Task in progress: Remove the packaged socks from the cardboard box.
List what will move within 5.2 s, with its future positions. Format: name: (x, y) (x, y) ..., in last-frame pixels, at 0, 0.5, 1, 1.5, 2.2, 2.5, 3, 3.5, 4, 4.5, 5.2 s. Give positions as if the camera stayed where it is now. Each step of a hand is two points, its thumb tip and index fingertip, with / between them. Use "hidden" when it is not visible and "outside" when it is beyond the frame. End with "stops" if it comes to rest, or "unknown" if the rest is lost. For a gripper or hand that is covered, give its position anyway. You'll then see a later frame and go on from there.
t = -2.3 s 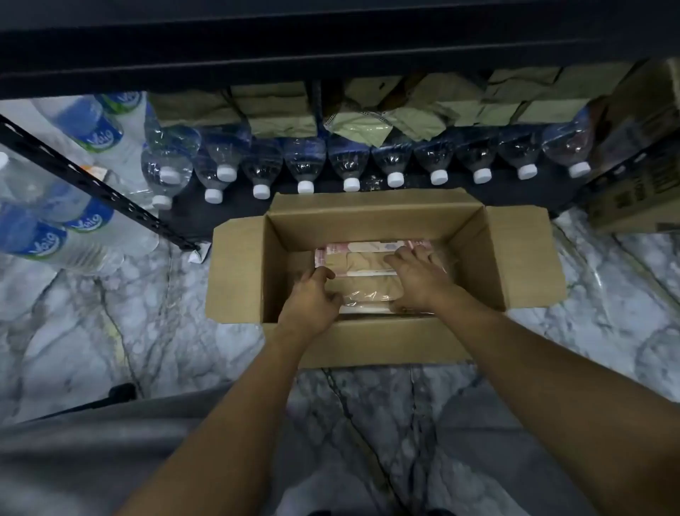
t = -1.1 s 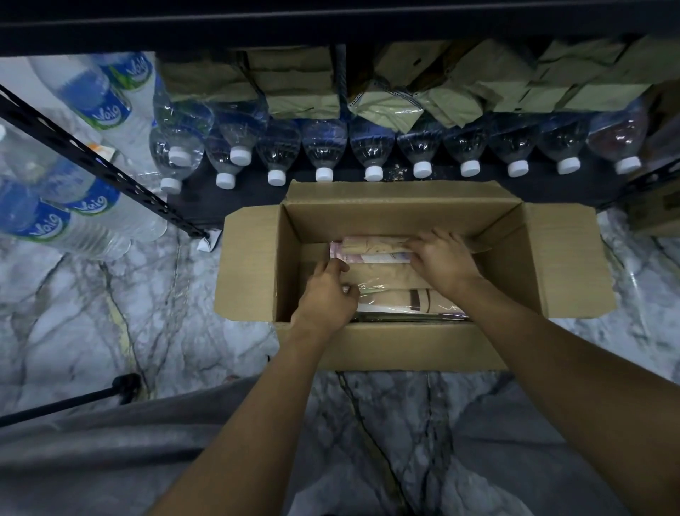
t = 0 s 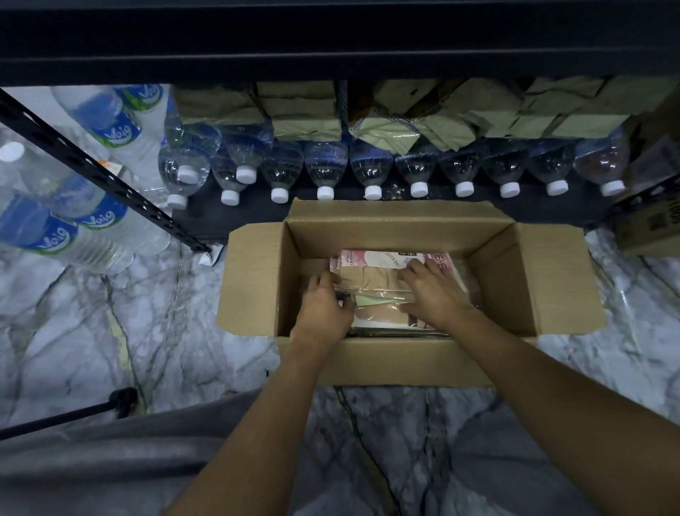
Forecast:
beige sock packs with pink labels: (389, 270) (392, 267) (392, 264) (401, 249) (422, 202) (433, 194) (446, 181) (449, 178) (440, 188) (429, 191) hidden
green and purple sock packs: (374, 300) (374, 300) (374, 300) (374, 300) (374, 300) (374, 300) (426, 270) (427, 283) (421, 278) (427, 271) (54, 149)
left hand: (349, 301)/(339, 278) (351, 294)/(338, 275) (353, 285)/(337, 277) (350, 287)/(338, 276) (367, 296)/(362, 276) (388, 293)/(382, 267) (390, 295)/(388, 274) (387, 315)/(393, 294) (377, 303)/(393, 281) (359, 285)/(377, 271) outside
right hand: (402, 308)/(400, 276) (408, 289)/(403, 270) (421, 276)/(408, 262) (437, 260)/(433, 255) (483, 220)/(480, 210) (498, 209)/(493, 205) (507, 196)/(503, 190) (512, 202)/(510, 193) (503, 205)/(498, 199) (491, 210)/(488, 199) unknown

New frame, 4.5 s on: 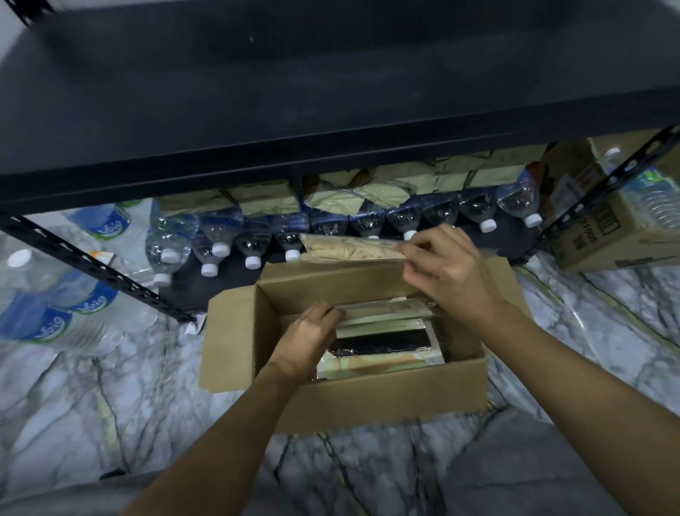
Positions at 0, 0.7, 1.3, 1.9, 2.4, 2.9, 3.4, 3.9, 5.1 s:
beige sock packs with pink labels: (359, 248) (198, 78) (233, 59) (180, 90) (161, 84) stops
green and purple sock packs: (372, 312) (44, 276) outside (32, 64) (23, 65) (35, 95) stops
green packs of gray liner socks: hidden (365, 315) (365, 315) (365, 315) (365, 315) (365, 315) (365, 315) (367, 318) (364, 301)
black sock packs with pink labels: (380, 342) (380, 342) (380, 342) (380, 342) (380, 342) (380, 342) (380, 342) (380, 342) (373, 324)
left hand: (324, 332)/(338, 317) outside outside (43, 107)/(54, 104) (53, 86)/(44, 70) (76, 94)/(59, 66) (291, 291)/(285, 260) (345, 341)/(345, 318) (333, 307)/(333, 305)
right hand: (409, 257)/(404, 248) (326, 94)/(319, 72) (294, 42)/(287, 22) (239, 85)/(210, 65) (221, 60)/(170, 39) (206, 86)/(197, 38) (355, 284)/(351, 253) (388, 326)/(386, 306) (409, 321)/(407, 306)

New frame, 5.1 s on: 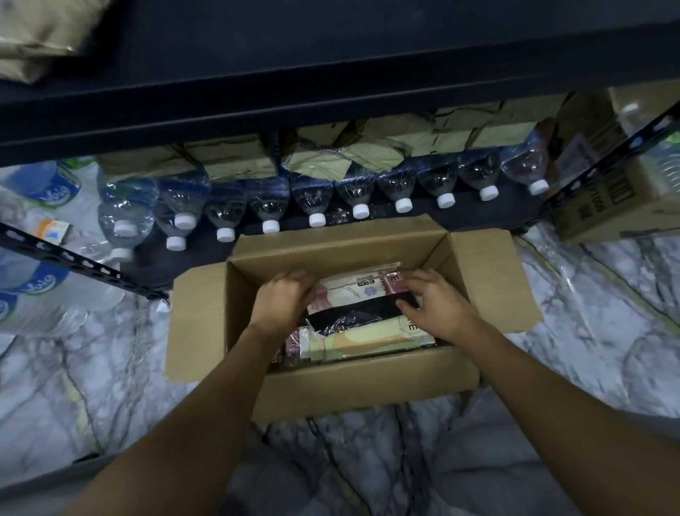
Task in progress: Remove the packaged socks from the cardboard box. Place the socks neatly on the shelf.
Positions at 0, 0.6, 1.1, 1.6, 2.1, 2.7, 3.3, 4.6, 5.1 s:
green packs of gray liner socks: (351, 277) (310, 249) (309, 256) (314, 256) (305, 252) (271, 237) (24, 138) outside outside
black sock packs with pink labels: (359, 303) (343, 312) (343, 305) (334, 300) (335, 288) (356, 295) (400, 297) outside outside
left hand: (315, 286)/(316, 283) (254, 274)/(252, 272) (251, 283)/(249, 276) (260, 279)/(258, 273) (248, 276)/(247, 269) (184, 281)/(185, 271) outside outside outside
right hand: (398, 301)/(398, 284) (387, 314)/(387, 294) (381, 325)/(371, 292) (355, 319)/(351, 289) (372, 302)/(368, 295) (415, 297)/(411, 287) (528, 290)/(519, 245) outside outside

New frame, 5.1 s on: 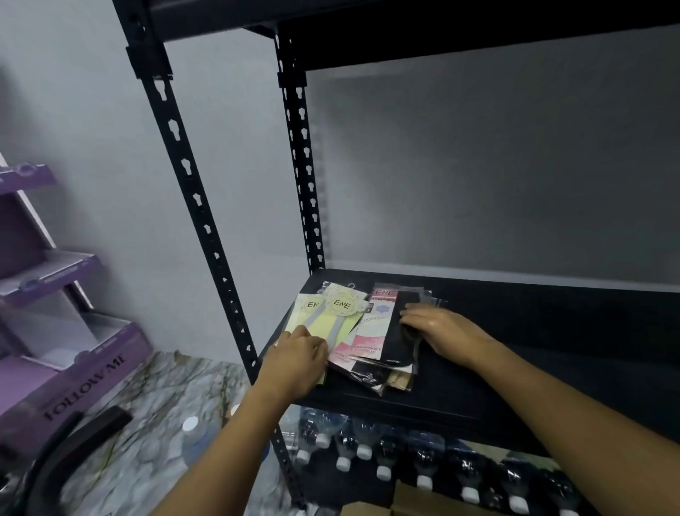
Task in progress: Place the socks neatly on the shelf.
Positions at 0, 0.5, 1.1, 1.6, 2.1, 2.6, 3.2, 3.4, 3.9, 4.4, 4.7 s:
green packs of gray liner socks: (324, 322) (305, 332) stops
black sock packs with pink labels: (380, 332) (390, 353) stops
left hand: (323, 341)/(323, 350) (366, 374)/(359, 350) outside/(472, 502) outside outside outside outside outside outside outside outside
right hand: (423, 331)/(397, 317) (455, 366)/(452, 347) outside outside outside outside outside outside outside outside outside

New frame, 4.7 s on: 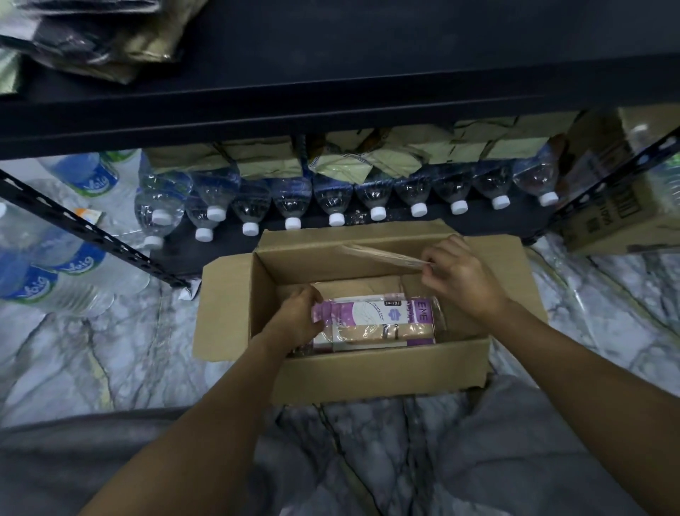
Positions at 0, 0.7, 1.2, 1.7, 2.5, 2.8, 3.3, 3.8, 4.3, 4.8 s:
green packs of beige liner socks: (390, 257) (391, 248) (392, 248) (393, 239) (468, 178) hidden hidden outside outside outside
beige sock packs with purple labels: (374, 321) (379, 316) (376, 319) (361, 302) (129, 377) outside outside outside outside outside
left hand: (322, 326)/(319, 304) (345, 317)/(337, 295) (342, 322)/(337, 309) (323, 304)/(321, 300) (67, 399)/(97, 345) outside outside outside outside outside
right hand: (429, 272)/(428, 266) (427, 257)/(427, 252) (429, 259)/(429, 254) (432, 254)/(430, 247) (609, 198)/(604, 186) unknown

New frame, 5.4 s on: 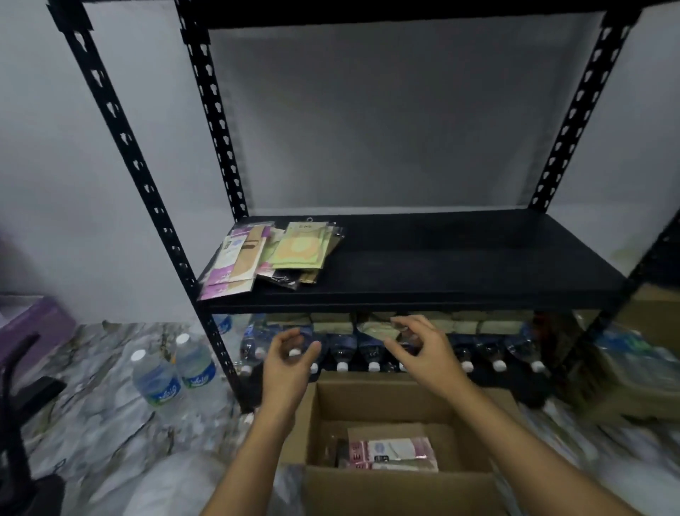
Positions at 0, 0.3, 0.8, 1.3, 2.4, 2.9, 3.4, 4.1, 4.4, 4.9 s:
pink and white sock packs: (391, 446) (391, 446) (391, 446) (380, 446) (380, 450) (373, 421) (400, 403) (406, 407) (405, 409) (406, 400)
black sock packs with pink and white labels: hidden hidden (384, 462) (384, 462) (384, 462) (384, 462) (384, 462) (383, 459) (384, 466) (377, 446)
left hand: (316, 343)/(302, 331) (366, 381)/(351, 364) (369, 432)/(361, 414) (358, 461)/(350, 441) (348, 452)/(352, 437) (342, 419)/(346, 404) (357, 444)/(343, 425) (365, 463)/(360, 431) (365, 474)/(359, 447) (364, 453)/(363, 441)
right hand: (386, 339)/(387, 320) (417, 382)/(419, 362) (422, 432)/(424, 418) (409, 486)/(397, 439) (403, 470)/(389, 439) (403, 434)/(401, 427) (430, 419)/(432, 409) (438, 421)/(438, 414) (437, 420)/(437, 416) (440, 413)/(438, 407)

